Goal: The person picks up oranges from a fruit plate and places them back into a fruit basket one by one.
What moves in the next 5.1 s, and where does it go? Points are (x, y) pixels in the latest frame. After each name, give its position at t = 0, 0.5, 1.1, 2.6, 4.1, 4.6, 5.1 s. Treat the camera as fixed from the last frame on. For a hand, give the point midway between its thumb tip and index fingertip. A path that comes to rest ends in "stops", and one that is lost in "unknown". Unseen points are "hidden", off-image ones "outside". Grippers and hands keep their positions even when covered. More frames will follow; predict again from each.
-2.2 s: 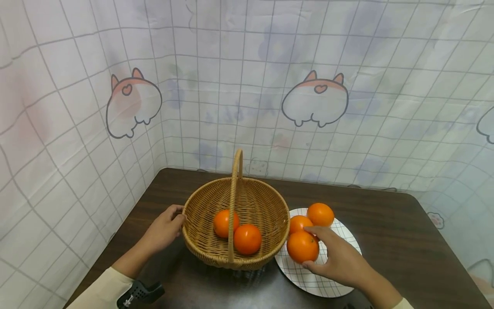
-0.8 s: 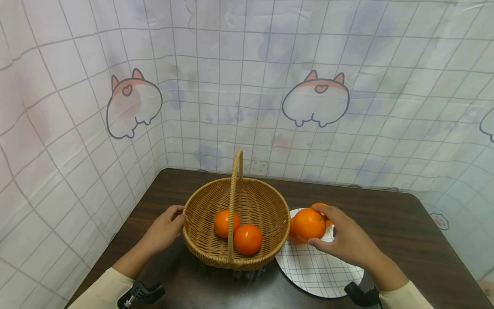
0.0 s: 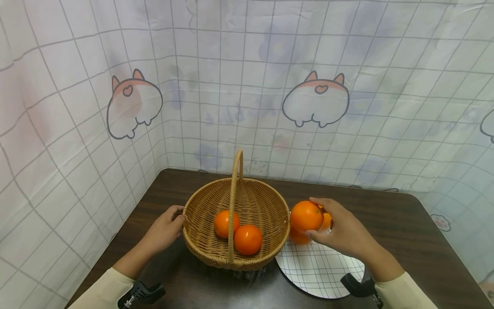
orange: (306, 217) (303, 214) (297, 211) (246, 215) stops
right hand: (306, 214) (302, 211) (297, 209) (287, 208) (300, 222) (300, 225) (297, 226)

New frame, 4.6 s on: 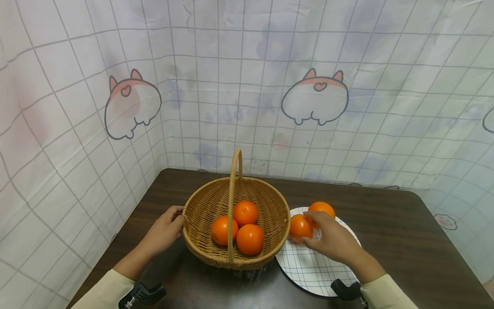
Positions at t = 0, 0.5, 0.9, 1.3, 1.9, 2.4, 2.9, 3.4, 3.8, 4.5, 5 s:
orange: (300, 228) (300, 228) (300, 229) (299, 230) (300, 231) (302, 225) (304, 220) (306, 214) (307, 209) (302, 203) (298, 202)
right hand: (300, 224) (298, 225) (297, 226) (296, 228) (296, 227) (299, 222) (302, 217) (305, 211) (306, 207) (300, 201) (296, 200)

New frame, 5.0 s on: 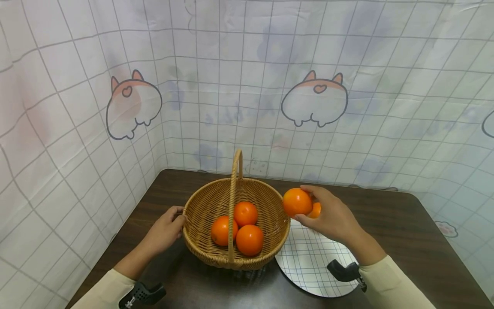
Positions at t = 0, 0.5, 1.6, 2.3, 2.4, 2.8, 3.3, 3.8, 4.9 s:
orange: (297, 203) (290, 203) (263, 217) stops
right hand: (295, 201) (290, 201) (280, 203) (294, 204) (296, 205) (305, 206) (313, 207) (317, 207) (316, 209)

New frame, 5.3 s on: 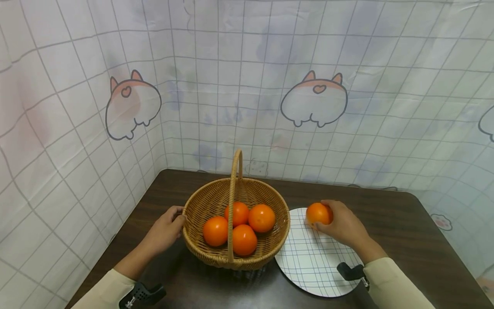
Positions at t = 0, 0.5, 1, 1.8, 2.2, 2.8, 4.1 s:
orange: (319, 215) (316, 212) (312, 206) (304, 203) (295, 204) (285, 208) (268, 232)
right hand: (316, 211) (314, 208) (312, 204) (303, 201) (295, 202) (284, 206) (284, 209)

